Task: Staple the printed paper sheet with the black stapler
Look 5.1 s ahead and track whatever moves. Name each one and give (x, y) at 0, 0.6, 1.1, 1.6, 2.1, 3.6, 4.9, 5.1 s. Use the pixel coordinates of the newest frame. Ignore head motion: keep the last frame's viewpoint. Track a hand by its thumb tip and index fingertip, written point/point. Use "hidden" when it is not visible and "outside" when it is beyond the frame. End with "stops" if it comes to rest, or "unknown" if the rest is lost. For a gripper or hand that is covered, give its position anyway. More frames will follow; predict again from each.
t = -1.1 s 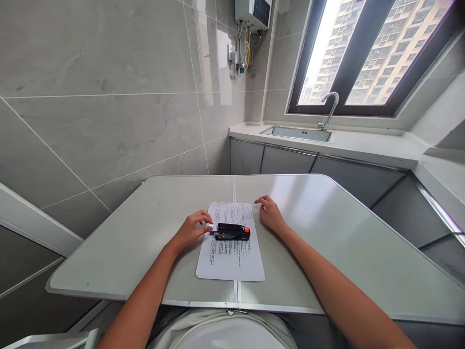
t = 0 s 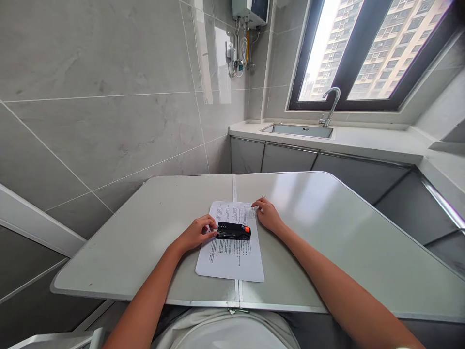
black stapler with orange button: (233, 231) (230, 230) (229, 229) (270, 202) (262, 215) (255, 212) stops
left hand: (217, 233)/(217, 233) (209, 232)/(211, 234) (215, 229)/(211, 238) (225, 238)/(229, 226) stops
right hand: (259, 209)/(251, 208) (231, 238)/(223, 225) (227, 236)/(224, 226) (267, 206)/(266, 199) (258, 223)/(250, 211) (254, 218)/(244, 209) stops

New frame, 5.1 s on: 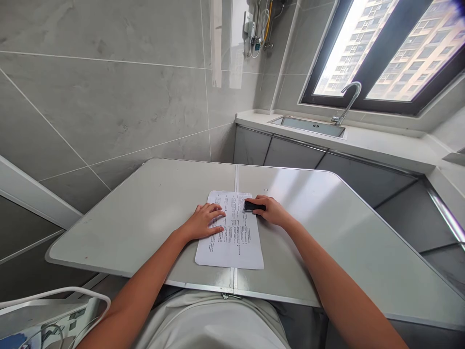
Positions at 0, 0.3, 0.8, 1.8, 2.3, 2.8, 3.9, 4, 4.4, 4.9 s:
black stapler with orange button: (256, 206) (255, 206) (253, 207) (233, 202) (246, 225) (265, 236) stops
printed white paper sheet: (230, 229) (230, 229) (230, 229) (229, 230) (253, 238) (275, 245) (275, 245) (271, 247) (266, 250) (266, 248)
left hand: (223, 229)/(226, 218) (223, 229)/(225, 218) (224, 228)/(225, 218) (210, 204)/(214, 204) (200, 199)/(202, 205) (204, 203)/(205, 209) (206, 210)/(205, 216) stops
right hand: (255, 210)/(245, 201) (255, 210)/(245, 201) (256, 211)/(244, 202) (242, 209)/(242, 206) (252, 230)/(253, 226) (278, 217)/(279, 221) (255, 210)/(246, 205) (249, 216)/(238, 207) (246, 218)/(235, 208) (245, 205)/(243, 202)

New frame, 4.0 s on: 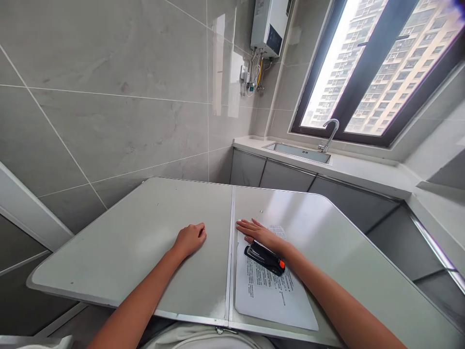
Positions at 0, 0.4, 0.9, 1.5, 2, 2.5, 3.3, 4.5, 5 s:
printed white paper sheet: (269, 272) (263, 276) (264, 275) (261, 273) (251, 272) (213, 266) (195, 259) stops
left hand: (203, 231)/(202, 237) (202, 232)/(202, 238) (202, 232)/(202, 237) (202, 232)/(201, 238) (202, 231)/(202, 237) (189, 217)/(191, 221) (185, 230)/(193, 221) stops
right hand: (246, 239)/(236, 229) (243, 240)/(232, 229) (242, 227)/(240, 224) (237, 227)/(232, 221) (223, 237)/(215, 226) (196, 231)/(192, 218) (257, 216)/(252, 210) (214, 202)/(209, 199) (281, 222)/(280, 226)

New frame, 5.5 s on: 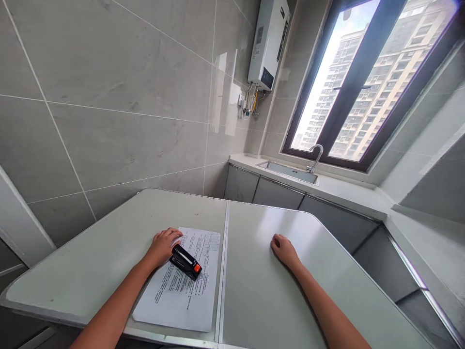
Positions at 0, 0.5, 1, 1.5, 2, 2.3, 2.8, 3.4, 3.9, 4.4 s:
black stapler with orange button: (185, 262) (185, 262) (185, 262) (185, 262) (185, 262) (185, 262) (185, 262) (185, 262) (185, 262) (222, 254)
printed white paper sheet: (184, 275) (184, 275) (184, 275) (184, 275) (185, 276) (185, 275) (182, 274) (209, 276) (219, 276) (223, 269)
left hand: (178, 241)/(183, 237) (178, 242)/(182, 238) (178, 242)/(183, 237) (179, 241)/(182, 235) (179, 239)/(184, 229) (180, 239)/(184, 239) (178, 238)/(181, 237) (184, 242)/(191, 242) (205, 266)/(209, 246) (209, 266)/(211, 250)
right hand: (273, 241)/(275, 245) (274, 242)/(275, 246) (273, 242)/(275, 246) (262, 245)/(263, 250) (230, 249)/(229, 248) (222, 247)/(222, 245) (212, 264)/(208, 265) (236, 263)/(233, 268) (241, 252)/(240, 254) (226, 259)/(221, 247)

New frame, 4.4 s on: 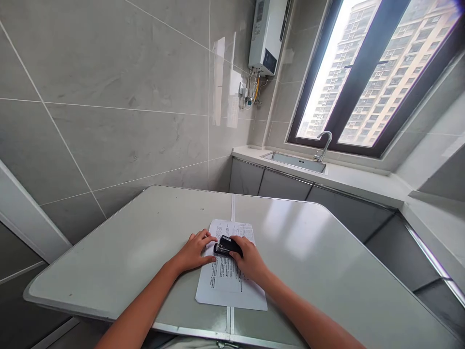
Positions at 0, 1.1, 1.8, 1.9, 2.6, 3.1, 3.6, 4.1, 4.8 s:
left hand: (217, 260)/(218, 244) (217, 256)/(216, 251) (203, 225)/(213, 230) (207, 229)/(217, 237) (210, 241)/(216, 240) (205, 230)/(207, 230) (211, 242)/(217, 232) (211, 279)/(227, 260) (207, 215)/(207, 219)
right hand: (233, 252)/(228, 241) (247, 239)/(251, 250) (238, 243)/(231, 236) (237, 246)/(225, 242) (230, 253)/(222, 252) (237, 248)/(233, 239) (229, 251)/(228, 240) (218, 276)/(209, 276) (265, 224)/(258, 227)

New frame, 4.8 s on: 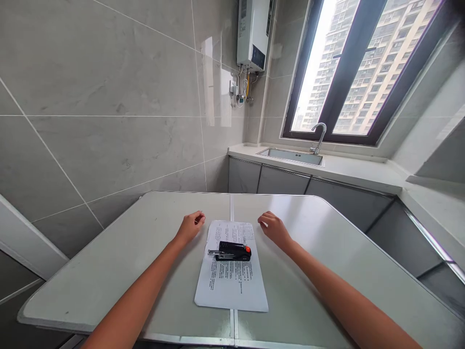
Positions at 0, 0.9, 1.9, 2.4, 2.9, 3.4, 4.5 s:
left hand: (204, 218)/(205, 222) (207, 225)/(208, 227) (216, 253)/(218, 252) stops
right hand: (264, 222)/(257, 226) (263, 214)/(257, 214) (228, 256)/(228, 247) stops

